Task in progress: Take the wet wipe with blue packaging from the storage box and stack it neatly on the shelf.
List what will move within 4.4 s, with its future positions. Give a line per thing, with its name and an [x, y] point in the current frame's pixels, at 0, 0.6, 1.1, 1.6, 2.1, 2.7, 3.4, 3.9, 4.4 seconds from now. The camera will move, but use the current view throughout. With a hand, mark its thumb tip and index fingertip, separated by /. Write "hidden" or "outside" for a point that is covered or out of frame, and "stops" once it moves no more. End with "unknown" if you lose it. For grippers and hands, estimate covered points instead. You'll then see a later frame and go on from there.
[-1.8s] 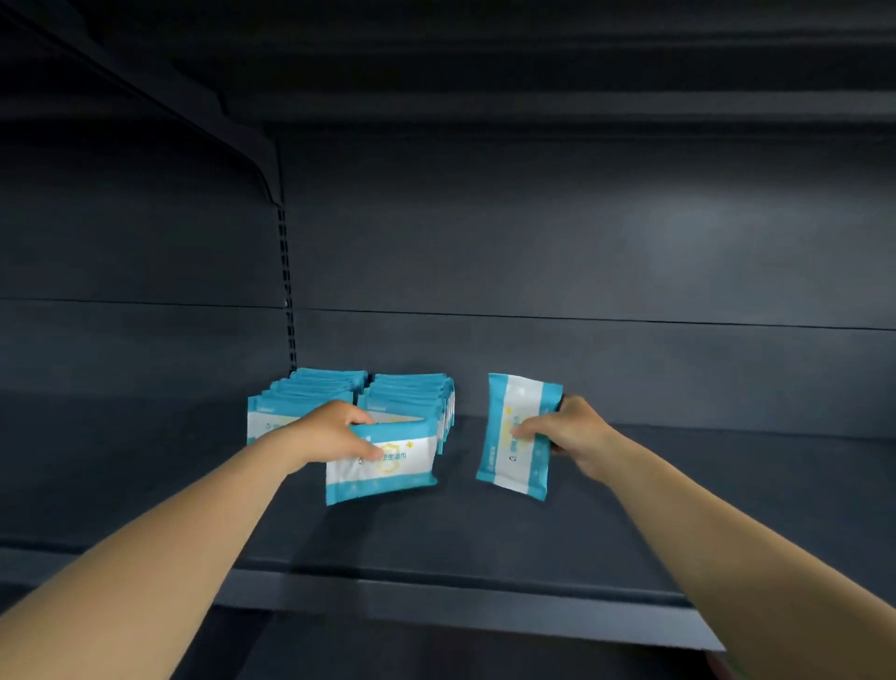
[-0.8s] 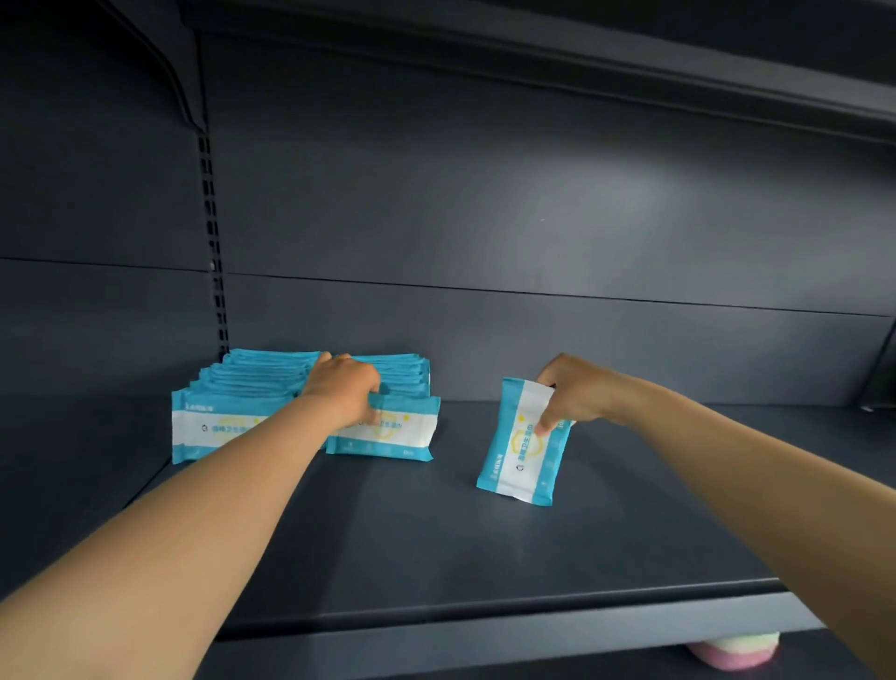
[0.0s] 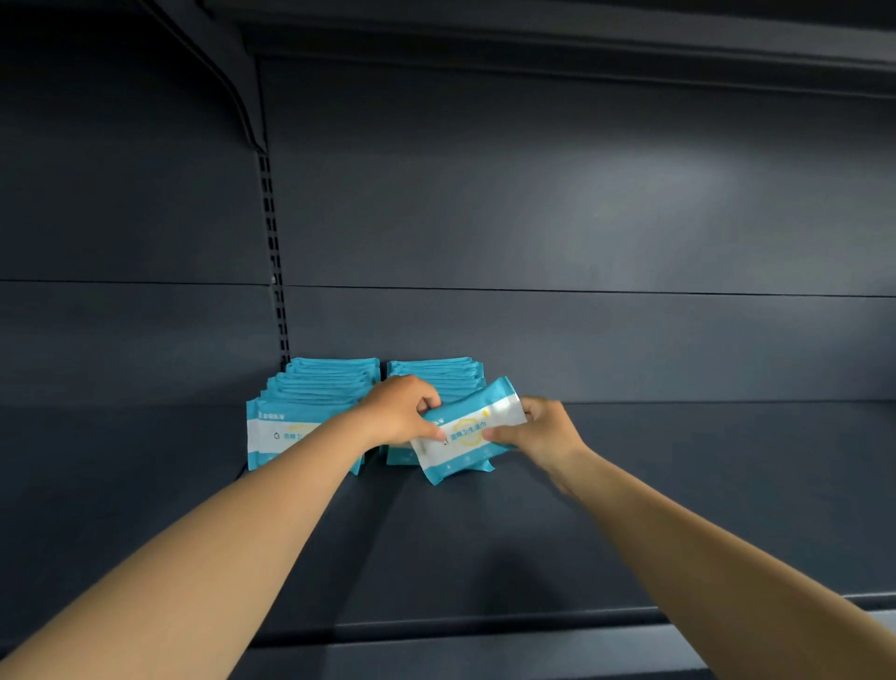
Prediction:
blue wet wipe pack: [468, 430] [440, 438] [443, 450] [443, 450] [443, 450] [443, 450] [443, 450] [443, 450] hidden
blue wet wipe pack: hidden hidden hidden hidden outside outside outside outside [381, 610]
blue wet wipe pack: hidden hidden hidden hidden outside outside outside outside [790, 642]
left hand: [450, 436]/[443, 417] [433, 435]/[432, 388] [438, 483]/[427, 418] outside outside outside outside outside [342, 660]/[341, 542]
right hand: [482, 438]/[488, 420] [453, 441]/[473, 396] [507, 495]/[532, 435] outside outside outside outside outside [873, 669]/[844, 633]

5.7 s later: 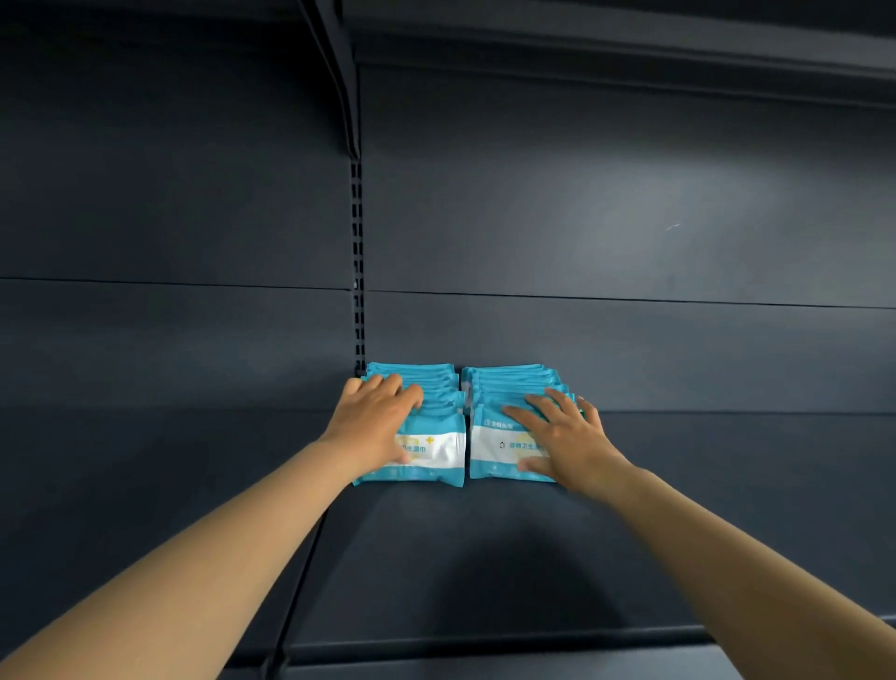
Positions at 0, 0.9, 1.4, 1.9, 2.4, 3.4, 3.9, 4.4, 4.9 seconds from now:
blue wet wipe pack: outside outside outside outside outside outside [808, 473] [627, 397] [610, 392]
blue wet wipe pack: outside outside outside outside outside outside outside [734, 421] [709, 413]
left hand: [417, 447]/[421, 397] outside outside outside outside outside [805, 467]/[804, 468] [626, 393]/[615, 381] [601, 384]/[582, 370]
right hand: [513, 456]/[504, 396] outside/[771, 678] outside outside outside outside outside [740, 421]/[737, 413] [725, 422]/[712, 393]

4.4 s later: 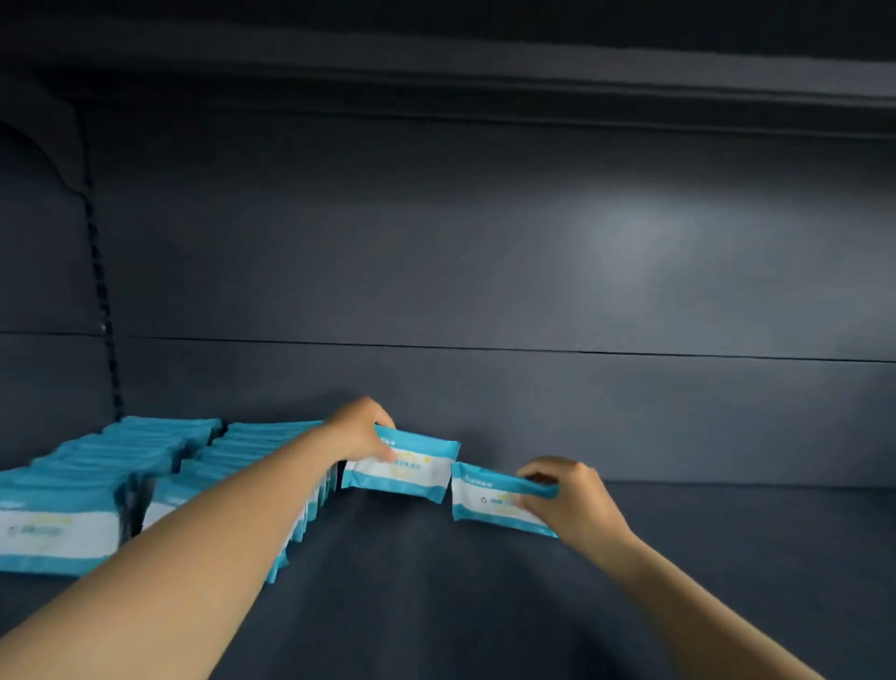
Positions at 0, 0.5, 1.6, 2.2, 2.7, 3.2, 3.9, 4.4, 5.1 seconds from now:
blue wet wipe pack: [505, 501] [502, 486] [401, 457] stops
left hand: [398, 460]/[396, 443] [395, 445]/[376, 428] [386, 446]/[385, 416] [358, 526]/[350, 465] outside outside outside outside outside
right hand: [515, 500]/[509, 490] [520, 498]/[508, 461] [433, 463]/[428, 420] [455, 573]/[468, 497] outside outside outside outside outside

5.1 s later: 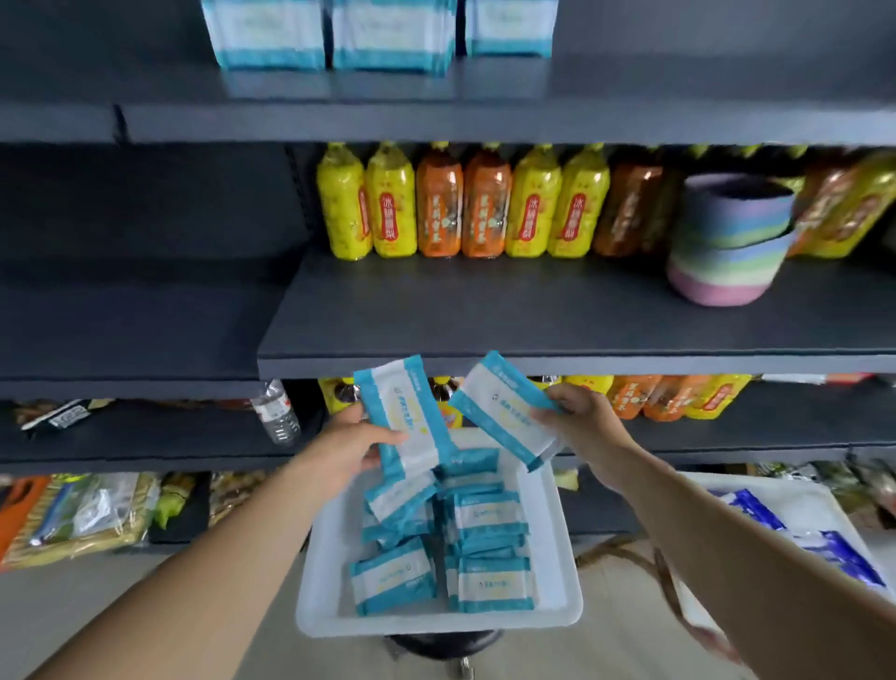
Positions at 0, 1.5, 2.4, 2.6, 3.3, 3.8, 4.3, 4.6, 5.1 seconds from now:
blue wet wipe pack: [405, 415] [545, 25] [516, 26] [516, 11] hidden hidden hidden hidden hidden
blue wet wipe pack: [510, 409] [624, 52] [608, 65] [570, 57] [496, 66] [503, 55] [506, 41] stops
left hand: [403, 440]/[399, 411] [525, 40]/[525, 4] [496, 20]/[500, 2] [510, 26]/outside [509, 36]/outside [514, 31]/outside [519, 63]/[494, 16] [460, 297]/[439, 259] [411, 564]/[396, 536]
right hand: [531, 415]/[530, 410] [642, 54]/[652, 23] [626, 50]/[641, 18] [591, 46]/[602, 10] [528, 41]/[532, 0] [549, 30]/outside [566, 99]/[581, 41] [516, 324]/[522, 272] [504, 532]/[508, 495]

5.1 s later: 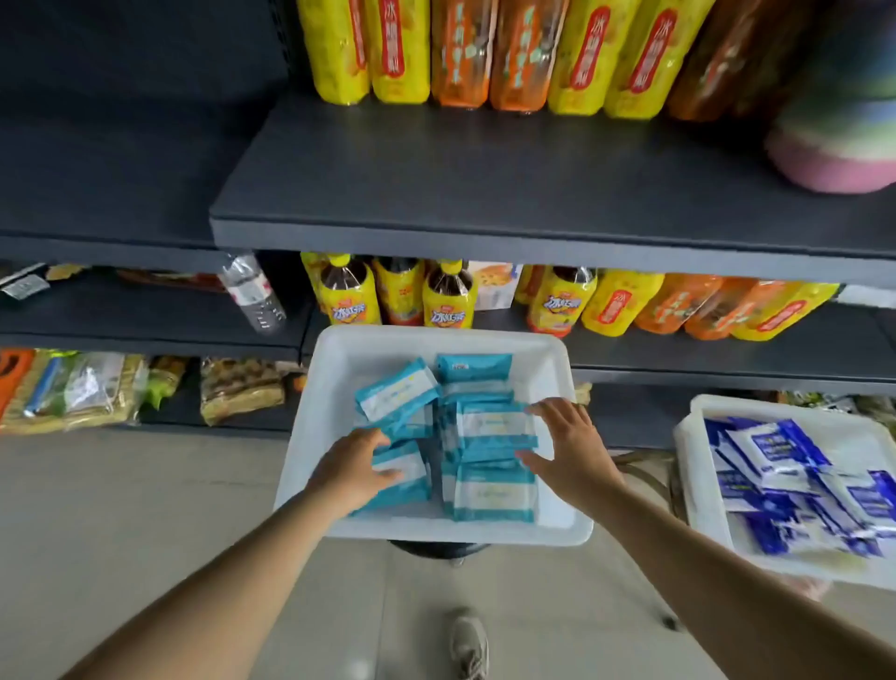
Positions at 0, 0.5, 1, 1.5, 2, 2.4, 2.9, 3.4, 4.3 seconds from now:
blue wet wipe pack: [391, 477] [391, 475] [391, 482] [359, 422] [356, 62] outside outside outside outside
blue wet wipe pack: [496, 426] [490, 419] [503, 432] [502, 408] [700, 50] hidden outside outside outside
left hand: [402, 470]/[388, 439] [388, 480]/[378, 448] [387, 479]/[378, 458] [361, 424]/[350, 412] [362, 85]/[336, 55] outside outside outside outside
right hand: [514, 447]/[523, 405] [487, 430]/[493, 398] [490, 438]/[513, 423] [500, 405]/[507, 403] [659, 95]/[639, 61] outside outside outside outside

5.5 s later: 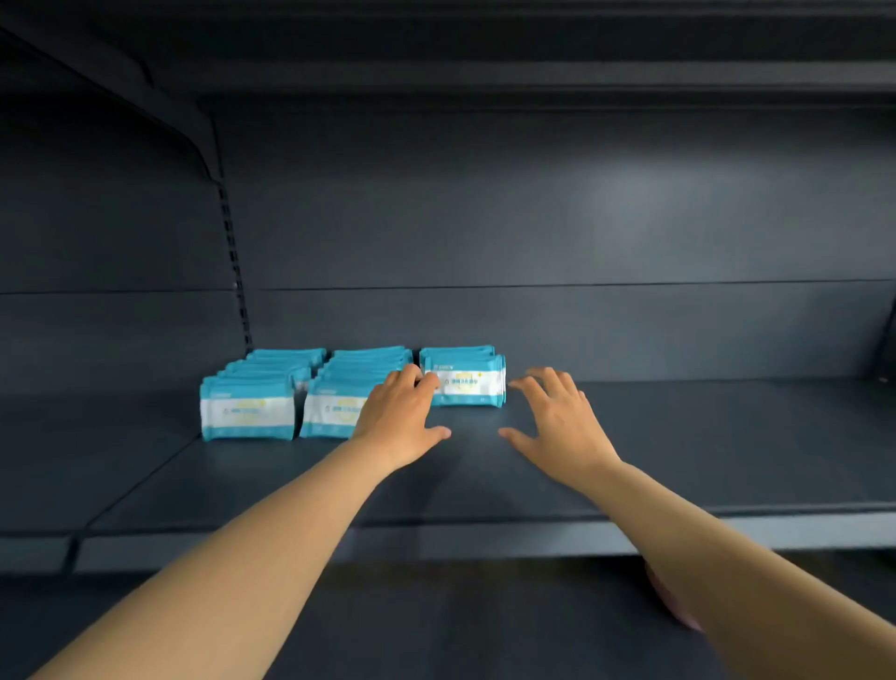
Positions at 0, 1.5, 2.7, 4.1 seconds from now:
blue wet wipe pack: outside outside outside [464, 392]
blue wet wipe pack: outside outside outside [550, 400]
left hand: [455, 423]/[440, 380] outside outside [465, 385]/[456, 369]
right hand: [499, 428]/[508, 380] outside outside [560, 407]/[560, 397]

